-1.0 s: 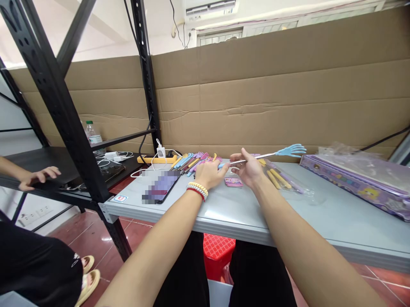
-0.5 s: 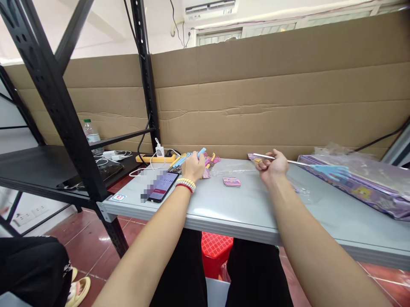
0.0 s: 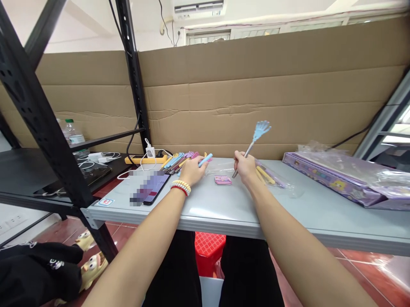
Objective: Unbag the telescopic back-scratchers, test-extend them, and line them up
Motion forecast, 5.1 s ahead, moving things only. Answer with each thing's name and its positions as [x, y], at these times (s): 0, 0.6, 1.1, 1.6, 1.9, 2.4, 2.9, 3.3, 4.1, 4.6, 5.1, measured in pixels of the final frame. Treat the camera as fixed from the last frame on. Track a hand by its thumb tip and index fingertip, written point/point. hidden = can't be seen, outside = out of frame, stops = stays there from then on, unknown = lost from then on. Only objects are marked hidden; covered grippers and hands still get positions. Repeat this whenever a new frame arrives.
blue telescopic back-scratcher: [261, 156] [235, 150] [235, 151] [240, 154] [237, 152] [233, 154] [229, 153] [233, 156] [226, 159] [225, 160] [221, 161]
blue handle grip: [204, 160] [215, 161] [217, 162] [188, 151] hidden hidden hidden [179, 171] stops
left hand: [207, 163]/[206, 161] [212, 162]/[212, 164] [213, 160]/[208, 170] [188, 155]/[186, 152] [177, 152]/[180, 154] [186, 162]/[186, 162] [199, 156]/[200, 161] [209, 165]/[212, 168] [206, 164]/[211, 162] [214, 162]/[209, 169] [212, 164]/[214, 163]

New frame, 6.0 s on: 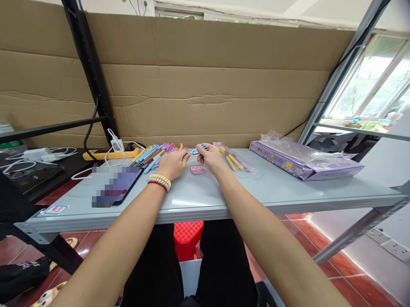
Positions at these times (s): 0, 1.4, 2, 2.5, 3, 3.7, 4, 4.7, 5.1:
blue telescopic back-scratcher: [195, 151] [206, 173] [204, 171] [205, 165] [205, 171] [202, 141] [199, 148] [205, 150] [206, 151]
left hand: [189, 155]/[187, 158] [133, 185]/[119, 190] [121, 181]/[102, 188] [179, 172]/[160, 175] [200, 175]/[182, 177] [193, 147]/[185, 147] [191, 153]/[183, 158] [186, 161]/[187, 158] [189, 159]/[189, 158]
right hand: [195, 143]/[198, 151] [280, 156]/[284, 160] [286, 156]/[289, 160] [230, 154]/[230, 160] [218, 160]/[218, 165] [206, 139]/[215, 134] [205, 144]/[209, 142] [200, 152]/[200, 150] [197, 155]/[198, 154]

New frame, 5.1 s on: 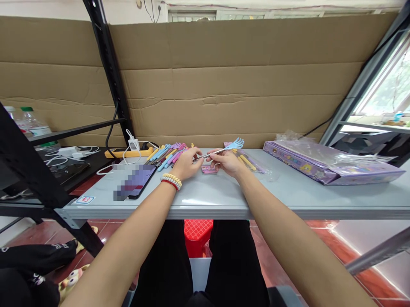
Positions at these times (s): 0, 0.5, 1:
left hand: [200, 158]/[200, 157] [193, 151]/[191, 153] [196, 154]/[199, 154]
right hand: [208, 154]/[209, 154] [212, 149]/[214, 150] [222, 142]/[217, 147]

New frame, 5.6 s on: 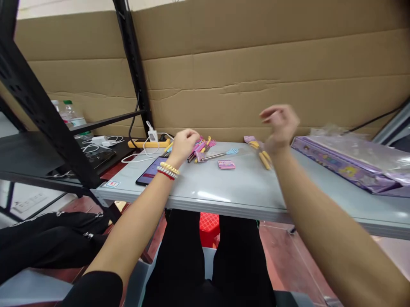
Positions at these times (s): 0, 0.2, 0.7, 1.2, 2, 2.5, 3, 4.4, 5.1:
blue telescopic back-scratcher: [219, 155] [219, 155] [219, 155] [219, 155] [230, 149] [235, 149] [195, 137] [197, 146] hidden
empty clear plastic bag: hidden hidden hidden hidden hidden hidden [227, 155] [227, 155] [236, 107]
left hand: [197, 132]/[199, 137] [209, 144]/[208, 149] [207, 154]/[205, 155] [208, 155]/[206, 154] [207, 153]/[209, 152] [217, 158]/[217, 157] [193, 148]/[189, 148] [212, 161]/[213, 157] [203, 136]/[206, 136]

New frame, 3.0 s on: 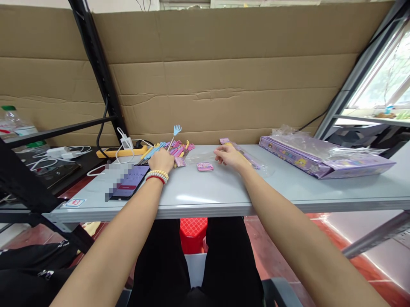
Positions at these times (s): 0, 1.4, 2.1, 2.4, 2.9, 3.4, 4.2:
blue telescopic back-scratcher: [171, 142] [174, 151] hidden hidden hidden hidden hidden
empty clear plastic bag: [201, 158] [201, 158] [206, 112] [249, 143] [203, 197] [186, 204] [184, 202]
left hand: [170, 154]/[167, 154] [190, 165]/[191, 162] [178, 141]/[182, 141] [194, 150]/[197, 153] [199, 156]/[196, 146] [197, 165]/[198, 155] [196, 165]/[201, 148]
right hand: [213, 152]/[215, 153] [206, 172]/[204, 165] [212, 146]/[211, 155] [211, 153]/[204, 153] [202, 161]/[201, 149] [204, 150]/[209, 149] [209, 148]/[212, 153]

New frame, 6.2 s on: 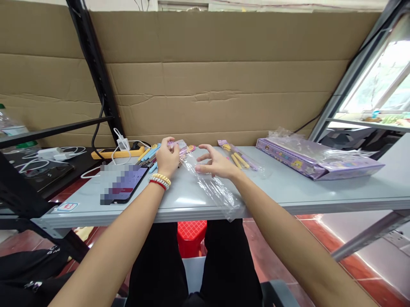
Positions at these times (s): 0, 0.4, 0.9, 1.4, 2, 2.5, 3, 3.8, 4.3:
empty clear plastic bag: [208, 181] [192, 157] [299, 113] [292, 139] [287, 141] hidden hidden hidden hidden
pink handle grip: [226, 164] [226, 164] [226, 164] [226, 164] [222, 164] [182, 144] [155, 143] [152, 153] [152, 153]
bagged yellow back-scratcher: [240, 158] [240, 158] [240, 158] [240, 158] [240, 158] [240, 158] [240, 158] [241, 157] [225, 131]
left hand: [177, 146]/[176, 141] [175, 142]/[173, 140] [191, 159]/[191, 152] [191, 162]/[193, 159] [188, 163]/[190, 164] [186, 150]/[187, 149] [156, 146]/[150, 148] [179, 153]/[180, 155] [191, 149]/[189, 153]
right hand: [195, 170]/[197, 151] [215, 184]/[208, 172] [299, 136]/[306, 127] [291, 141]/[296, 144] [223, 163]/[226, 165] [184, 145]/[187, 151] [240, 154]/[241, 156] [239, 160]/[242, 162] [239, 142]/[236, 144]

